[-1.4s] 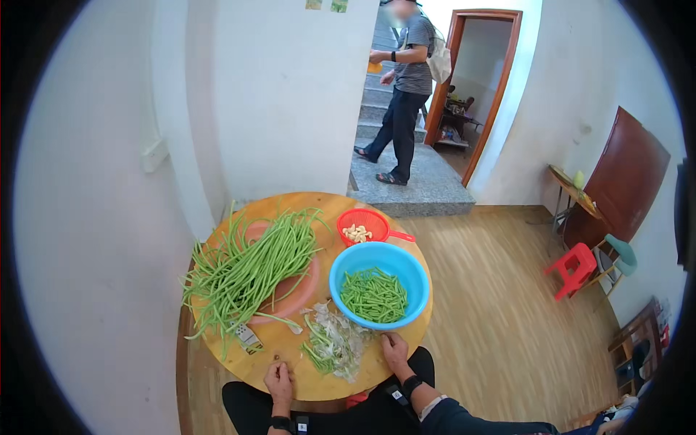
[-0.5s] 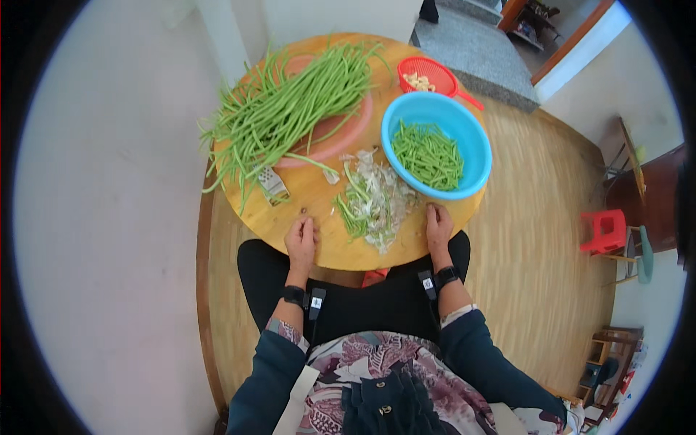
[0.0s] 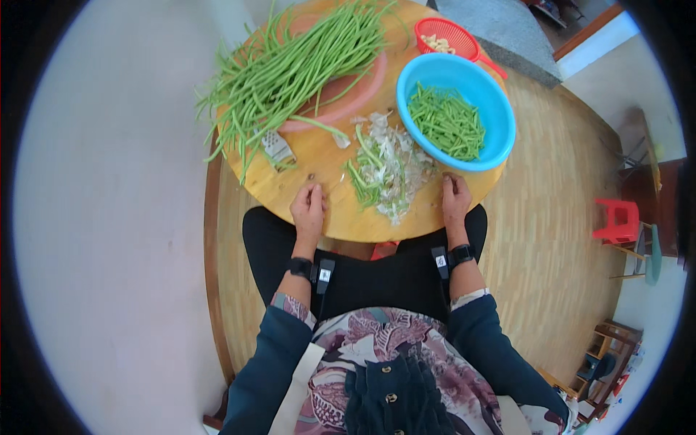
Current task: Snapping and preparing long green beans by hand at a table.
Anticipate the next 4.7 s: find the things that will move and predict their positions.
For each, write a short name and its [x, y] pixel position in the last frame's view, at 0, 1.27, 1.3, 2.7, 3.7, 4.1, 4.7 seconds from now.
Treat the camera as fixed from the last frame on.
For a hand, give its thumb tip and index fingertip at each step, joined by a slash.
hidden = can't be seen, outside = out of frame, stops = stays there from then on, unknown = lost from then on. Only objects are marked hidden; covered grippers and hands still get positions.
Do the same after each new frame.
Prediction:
long green bean: hidden [390, 17] [388, 17] [372, 177] [307, 178] [296, 181] [320, 183]
left hand: [318, 188]/[322, 188] [327, 197]/[328, 197] [327, 199]/[328, 199] [345, 182]/[367, 182] [308, 181]/[310, 171] [299, 183]/[303, 174] [330, 188]/[335, 182]
right hand: [447, 179]/[446, 176] [401, 31]/[410, 23] [399, 32]/[408, 25] [378, 196]/[360, 191] [373, 241]/[361, 246] [371, 246]/[367, 252] [365, 294]/[373, 286]

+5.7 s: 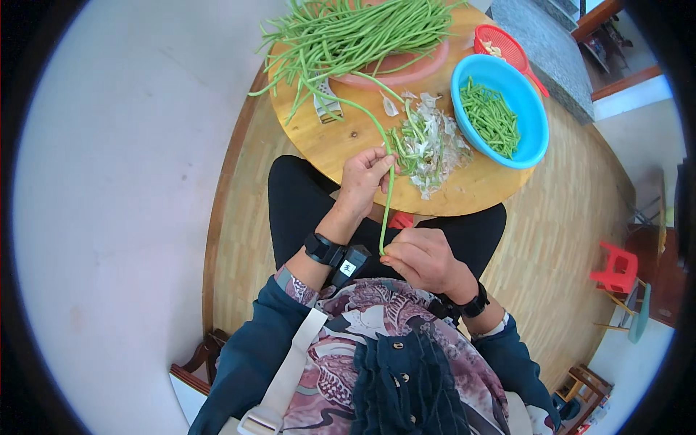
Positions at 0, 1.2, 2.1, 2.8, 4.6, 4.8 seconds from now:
long green bean: [375, 122] [361, 122] [364, 140] [360, 138] [382, 170] [372, 167]
left hand: [393, 158]/[397, 158] [374, 149]/[375, 146] [372, 153]/[377, 152] [385, 165]/[387, 165] [391, 174]/[391, 177] [371, 158]/[374, 159]
right hand: [386, 262]/[393, 255] [396, 200]/[393, 209] [385, 227]/[394, 221] [391, 194]/[389, 202] [391, 205]/[393, 215] [390, 213]/[398, 216]

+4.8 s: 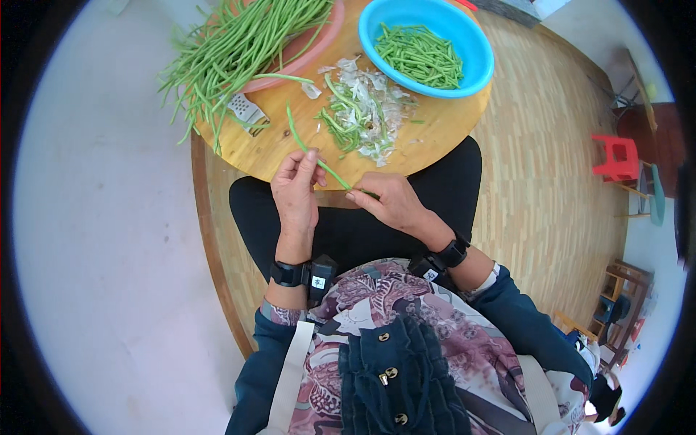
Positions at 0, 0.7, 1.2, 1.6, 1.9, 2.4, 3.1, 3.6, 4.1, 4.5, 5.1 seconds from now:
long green bean: [316, 161] [318, 163] [334, 170] [327, 170] [331, 168] [334, 168] [357, 174] [368, 176] [358, 190] [392, 167] [448, 115]
left hand: [311, 153]/[316, 152] [316, 159]/[320, 157] [329, 162]/[330, 158] [316, 159]/[323, 155] [326, 159]/[333, 157] [330, 163]/[331, 154] [343, 170]/[349, 171] [350, 174]/[350, 174] [341, 182]/[346, 187] [349, 163]/[355, 166] [342, 151]/[343, 137]
right hand: [353, 198]/[364, 197] [355, 167]/[352, 177] [342, 183]/[348, 186] [346, 193]/[354, 188] [344, 201]/[352, 195] [364, 166]/[362, 166] [353, 181]/[362, 178] [360, 182]/[367, 176] [358, 196]/[362, 189] [380, 158]/[376, 157] [463, 96]/[445, 92]

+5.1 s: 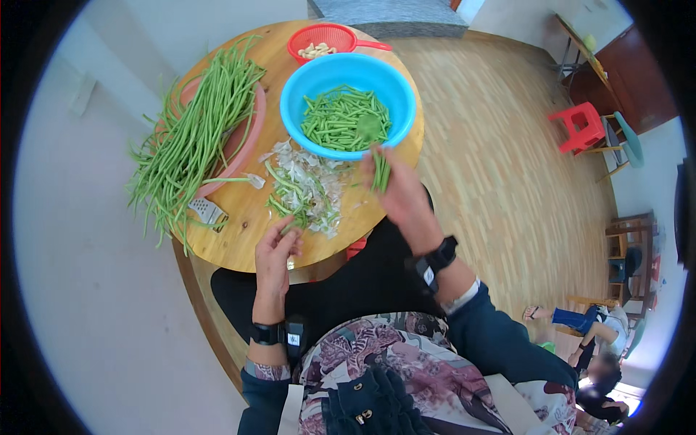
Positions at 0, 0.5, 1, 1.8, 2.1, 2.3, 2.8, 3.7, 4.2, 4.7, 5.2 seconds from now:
left hand: [293, 233]/[292, 219] [286, 249]/[287, 239] [287, 253]/[290, 245] [287, 257]/[290, 248] [277, 262]/[279, 254] [281, 262]/[283, 253] [291, 259]/[293, 251] unknown
right hand: [389, 148]/[372, 149] [361, 146]/[352, 142] [356, 121]/[334, 118] [345, 119]/[326, 116] [368, 97]/[352, 84] [384, 109]/[371, 101] [368, 132]/[361, 126] [258, 188]/[259, 185] [212, 138]/[205, 131] [214, 140]/[207, 137] [298, 182]/[292, 173]

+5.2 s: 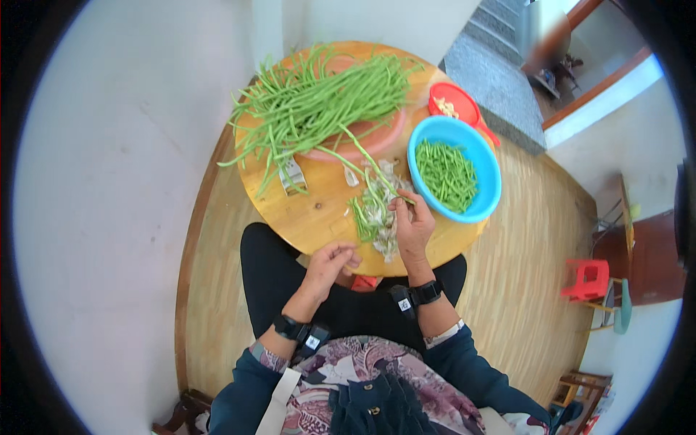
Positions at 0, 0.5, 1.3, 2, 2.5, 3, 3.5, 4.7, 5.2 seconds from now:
short pale green bean: [375, 165] [378, 229] [385, 250] [387, 248] [388, 258] [363, 231] [354, 200] [344, 184] [344, 184]
left hand: [349, 252]/[355, 247] [367, 229]/[376, 232] [380, 266]/[379, 266] [383, 267]/[381, 269] [379, 273]/[377, 276] [356, 242]/[352, 243] [350, 234]/[348, 230] [317, 210]/[317, 208] [319, 211]/[318, 208]
right hand: [397, 201]/[398, 192] [399, 265]/[397, 254] [390, 249]/[385, 246] [390, 245]/[385, 245] [391, 240]/[383, 241] [384, 260]/[376, 264] [389, 262]/[380, 265] [396, 202]/[399, 202] [334, 103]/[326, 89]

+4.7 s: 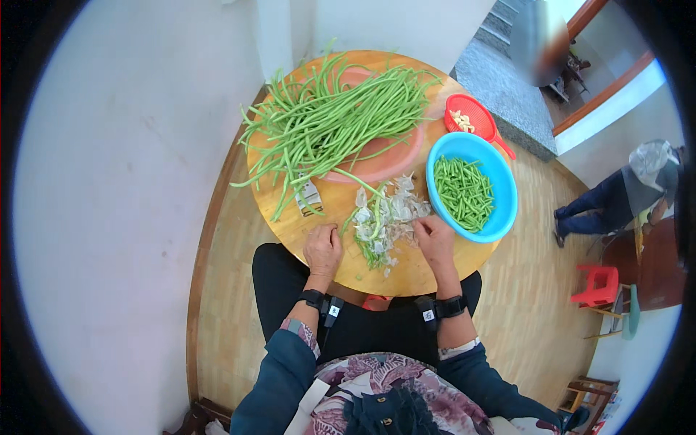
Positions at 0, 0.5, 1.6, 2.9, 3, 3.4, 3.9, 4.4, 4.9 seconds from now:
long pale green bean: hidden hidden hidden [436, 95] [432, 125] [423, 210] [401, 257] [366, 246] [348, 252]
left hand: [335, 231]/[335, 229] [337, 232]/[336, 229] [336, 232]/[335, 228] [336, 232]/[336, 230] [335, 232]/[334, 229] [322, 222]/[324, 224] [388, 258]/[394, 262] [369, 257]/[375, 257] [344, 245]/[350, 244]
right hand: [415, 225]/[418, 225] [352, 122]/[344, 106] [357, 130]/[352, 127] [434, 97]/[432, 93] [445, 120]/[441, 116] [434, 206]/[429, 201] [408, 256]/[402, 254] [400, 263]/[389, 262] [385, 300]/[374, 308]

